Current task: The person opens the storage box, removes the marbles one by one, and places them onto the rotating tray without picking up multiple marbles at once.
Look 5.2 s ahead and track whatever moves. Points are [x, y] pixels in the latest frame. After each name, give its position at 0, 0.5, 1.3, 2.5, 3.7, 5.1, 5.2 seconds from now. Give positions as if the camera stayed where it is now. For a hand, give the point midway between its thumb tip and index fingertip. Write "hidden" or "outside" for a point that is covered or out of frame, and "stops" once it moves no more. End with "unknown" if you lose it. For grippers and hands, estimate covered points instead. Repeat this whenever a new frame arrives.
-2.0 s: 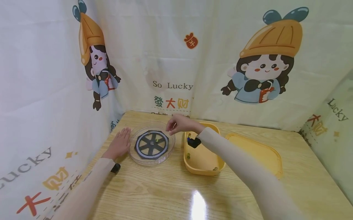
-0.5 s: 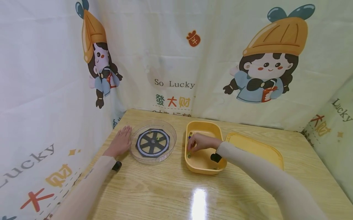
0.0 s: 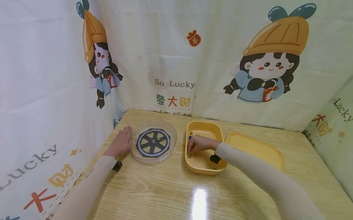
yellow-green glass marble: [189, 152] [189, 153] [194, 151] [193, 134] [153, 130] [145, 149] [145, 149]
right hand: [190, 155] [190, 157] [194, 154] [193, 135] [152, 131] [143, 152] [143, 152]

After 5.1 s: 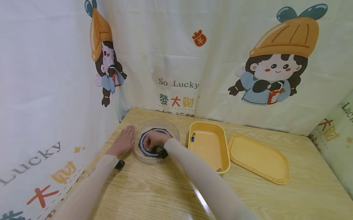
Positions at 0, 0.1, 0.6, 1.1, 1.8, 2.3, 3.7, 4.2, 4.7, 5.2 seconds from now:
green glass marble: [192, 158] [192, 158] [192, 158] [192, 158] [192, 158] [192, 158] [192, 158] [195, 155] [195, 155] [194, 143]
right hand: [146, 151] [146, 152] [146, 151] [149, 141] [182, 137] [193, 149] [192, 160] [195, 156] [194, 156] [195, 145]

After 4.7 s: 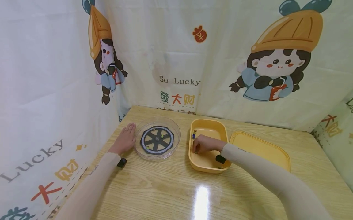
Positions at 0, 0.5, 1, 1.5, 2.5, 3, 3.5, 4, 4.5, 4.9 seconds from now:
green glass marble: [196, 152] [195, 140] [191, 129] [172, 125] [148, 134] [150, 136] [151, 139] [152, 139] [153, 131] [153, 131]
right hand: [196, 154] [196, 143] [190, 131] [171, 127] [148, 135] [150, 139] [151, 141] [151, 141] [153, 134] [161, 133]

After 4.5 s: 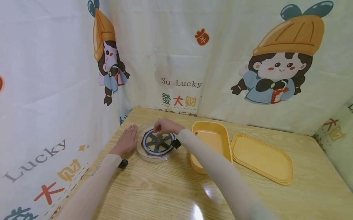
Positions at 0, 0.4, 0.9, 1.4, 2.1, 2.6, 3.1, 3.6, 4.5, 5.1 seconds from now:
blue glass marble: [195, 139] [195, 139] [195, 139] [195, 139] [195, 139] [195, 140] [195, 144] [194, 146] [195, 142] [193, 129]
right hand: [155, 135] [163, 134] [184, 138] [196, 140] [198, 141] [196, 142] [195, 146] [194, 149] [196, 144] [193, 131]

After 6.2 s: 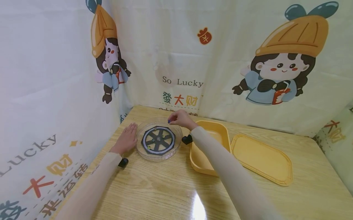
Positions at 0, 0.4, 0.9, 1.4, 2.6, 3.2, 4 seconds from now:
blue glass marble: [169, 122] [165, 125] [165, 129] [164, 129] [159, 136] stops
right hand: [168, 123] [164, 127] [163, 130] [164, 131] [164, 130] [174, 126] [196, 136]

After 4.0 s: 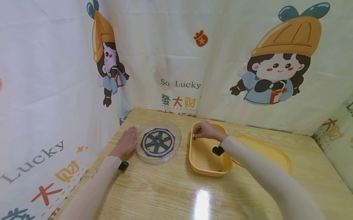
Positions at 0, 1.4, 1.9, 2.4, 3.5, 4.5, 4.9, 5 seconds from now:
blue glass marble: [195, 138] [194, 143] [195, 144] [196, 141] [179, 128] [150, 132] [148, 134] [147, 134]
right hand: [194, 137] [194, 144] [194, 145] [195, 143] [178, 130] [149, 135] [146, 136] [146, 137]

